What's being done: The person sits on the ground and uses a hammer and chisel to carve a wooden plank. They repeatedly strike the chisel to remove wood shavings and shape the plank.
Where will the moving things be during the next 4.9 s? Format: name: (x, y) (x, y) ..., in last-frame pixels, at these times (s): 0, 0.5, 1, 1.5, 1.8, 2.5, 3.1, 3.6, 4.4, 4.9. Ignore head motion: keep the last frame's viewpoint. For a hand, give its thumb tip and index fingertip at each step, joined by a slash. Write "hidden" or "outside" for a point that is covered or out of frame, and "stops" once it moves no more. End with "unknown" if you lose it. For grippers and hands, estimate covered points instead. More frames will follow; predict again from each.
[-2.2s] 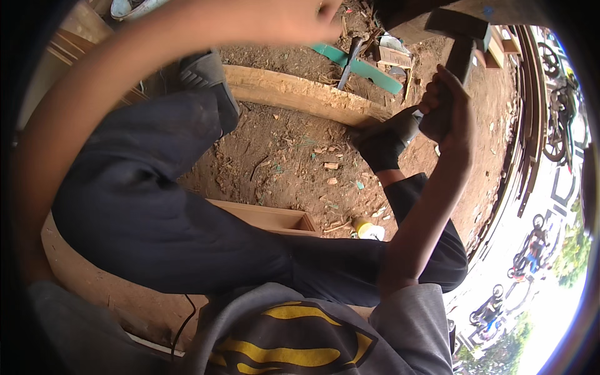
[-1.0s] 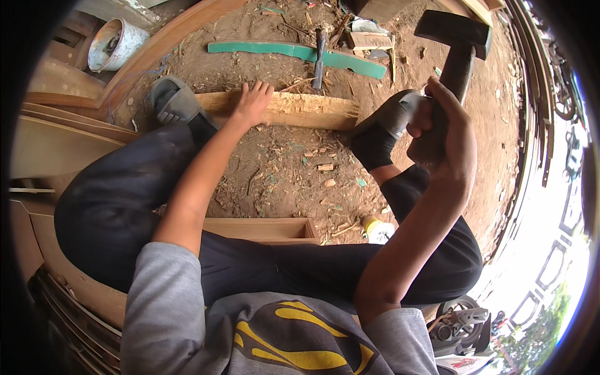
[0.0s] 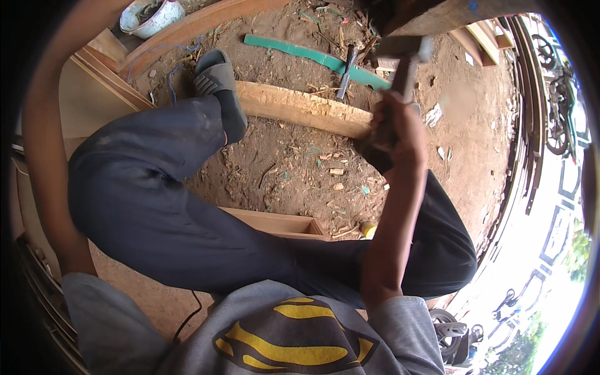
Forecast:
short sledge hammer with wooden handle: (401, 77) (352, 119) (529, 101) (349, 130) (400, 79) (369, 109) (492, 31) (355, 104) (350, 115) (422, 89)
left hand: outside outside (270, 19)/(255, 17) (275, 28)/(259, 26) (275, 33)/(258, 31) (266, 35)/(251, 33) (264, 35)/(250, 33) (243, 25)/(231, 22) (254, 49)/(240, 43) (255, 60)/(242, 52)
right hand: (392, 99)/(391, 106) (344, 128)/(344, 134) (499, 99)/(498, 112) (332, 144)/(333, 149) (384, 106)/(384, 112) (355, 127)/(355, 132) (481, 1)/(474, 14) (350, 121)/(352, 127) (348, 122)/(348, 128) (407, 107)/(409, 114)

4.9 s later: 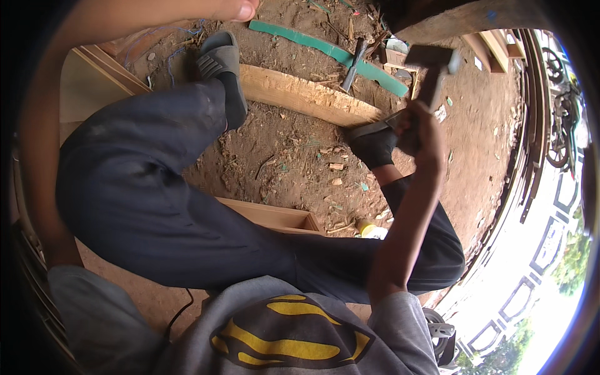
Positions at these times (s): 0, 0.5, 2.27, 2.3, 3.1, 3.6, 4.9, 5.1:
short sledge hammer with wooden handle: (428, 86) (375, 71) (354, 117) (352, 116) (348, 113) (346, 107) (399, 59) (494, 12)
left hand: (254, 47)/(239, 37) (236, 22)/(221, 26) (269, 48)/(256, 25) (266, 48)/(262, 31) (398, 157)/(365, 92) (282, 62)/(272, 45) (251, 48)/(228, 46) (253, 41)/(225, 47)
right hand: (412, 104)/(414, 111) (354, 97)/(354, 104) (332, 121)/(336, 131) (334, 121)/(338, 131) (329, 123)/(333, 130) (331, 116)/(334, 123) (393, 84)/(394, 91) (459, 12)/(455, 18)

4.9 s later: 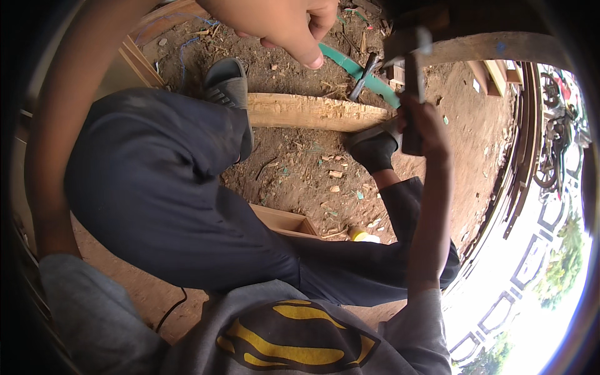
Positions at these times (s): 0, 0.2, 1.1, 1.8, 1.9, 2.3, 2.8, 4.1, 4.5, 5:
short sledge hammer with wooden handle: (412, 78) (510, 53) (375, 126) (363, 129) (342, 153) (422, 105) (349, 140) (396, 119) (390, 118) (345, 140)
left hand: (325, 57)/(285, 45) (324, 49)/(279, 45) (329, 73)/(291, 52) (346, 73)/(310, 52) (349, 74)/(311, 55) (320, 67)/(287, 50) (325, 71)/(293, 52) (340, 68)/(307, 48) (325, 67)/(292, 48) (329, 65)/(293, 45)
right hand: (404, 101)/(404, 107) (480, 48)/(475, 53) (360, 140)/(360, 145) (345, 148)/(345, 159) (331, 164)/(333, 172) (392, 123)/(388, 134) (339, 155)/(341, 162) (363, 132)/(361, 137) (367, 138)/(366, 144) (333, 155)/(334, 160)

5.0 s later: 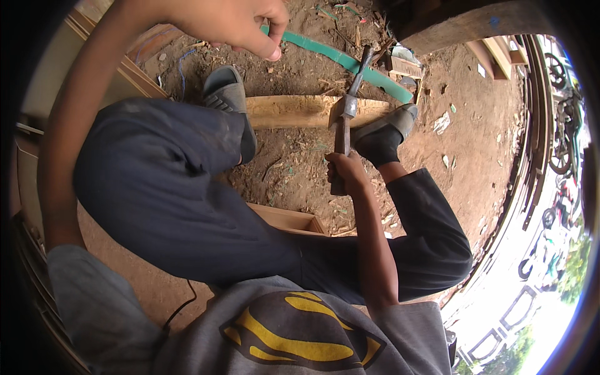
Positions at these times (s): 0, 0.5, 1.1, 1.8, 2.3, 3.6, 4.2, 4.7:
short sledge hammer with wooden handle: (342, 134) (439, 76) (440, 82) (351, 123) (339, 134) (440, 52) (364, 122) (322, 148)
left hand: (285, 57)/(257, 46) (270, 58)/(251, 45) (280, 61)/(260, 50) (282, 50)/(256, 46) (278, 42)/(253, 34) (270, 49)/(248, 40) (273, 55)/(250, 42) (286, 53)/(262, 35)
right hand: (332, 150)/(333, 155) (390, 91)/(387, 100) (405, 107)/(402, 119) (339, 144)/(341, 154) (328, 153)/(332, 160) (392, 77)/(390, 94) (346, 147)/(348, 157) (309, 169)/(312, 175)

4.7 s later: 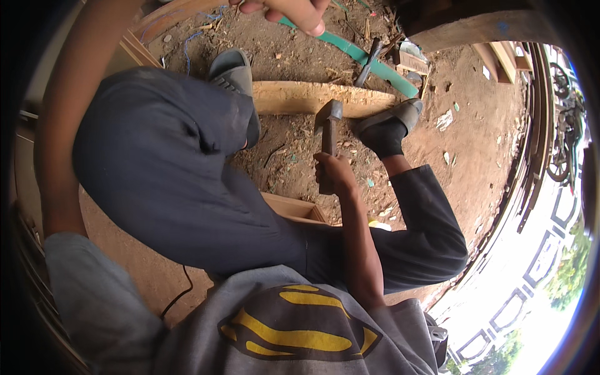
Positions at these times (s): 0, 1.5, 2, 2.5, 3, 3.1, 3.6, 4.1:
short sledge hammer with wooden handle: (329, 137) (343, 130) (470, 63) (348, 128) (395, 97) (343, 130) (497, 69) (354, 117)
left hand: (323, 31)/(294, 14) (313, 29)/(285, 15) (300, 30)/(274, 19) (310, 28)/(275, 21) (305, 23)/(271, 15) (313, 26)/(285, 12) (303, 32)/(271, 20) (308, 22)/(278, 15)
right hand: (316, 157)/(318, 164) (335, 144)/(338, 151) (423, 75)/(417, 92) (337, 144)/(338, 151) (360, 114)/(358, 124) (335, 141)/(337, 145) (457, 79)/(451, 93) (345, 136)/(346, 141)

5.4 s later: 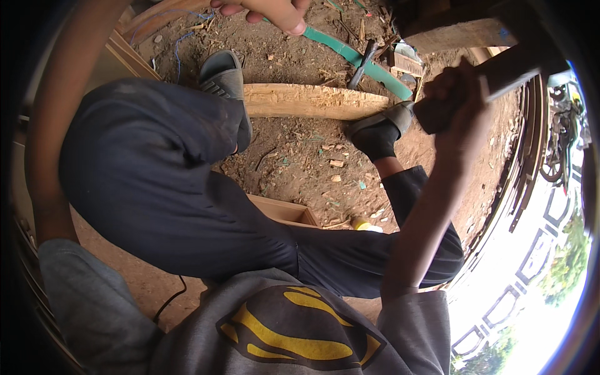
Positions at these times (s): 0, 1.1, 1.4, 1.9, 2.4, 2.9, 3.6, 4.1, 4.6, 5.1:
short sledge hammer with wooden handle: (502, 71) (365, 123) (432, 99) (364, 131) (517, 85) (363, 128) (359, 114) (374, 87) (358, 60) (408, 18)
left hand: (303, 33)/(267, 17) (286, 23)/(265, 7) (291, 39)/(274, 15) (317, 31)/(295, 11) (308, 30)/(297, 14) (312, 39)/(280, 26) (310, 41)/(282, 20) (235, 41)/(225, 30) (242, 29)/(227, 20) (246, 37)/(231, 22)
right hand: (450, 71)/(443, 76) (362, 136)/(363, 141) (421, 120)/(423, 128) (355, 144)/(357, 149) (485, 90)/(483, 106) (345, 139)/(347, 147) (348, 135)/(353, 142) (366, 107)/(366, 114) (346, 87)/(352, 96) (401, 38)/(400, 44)

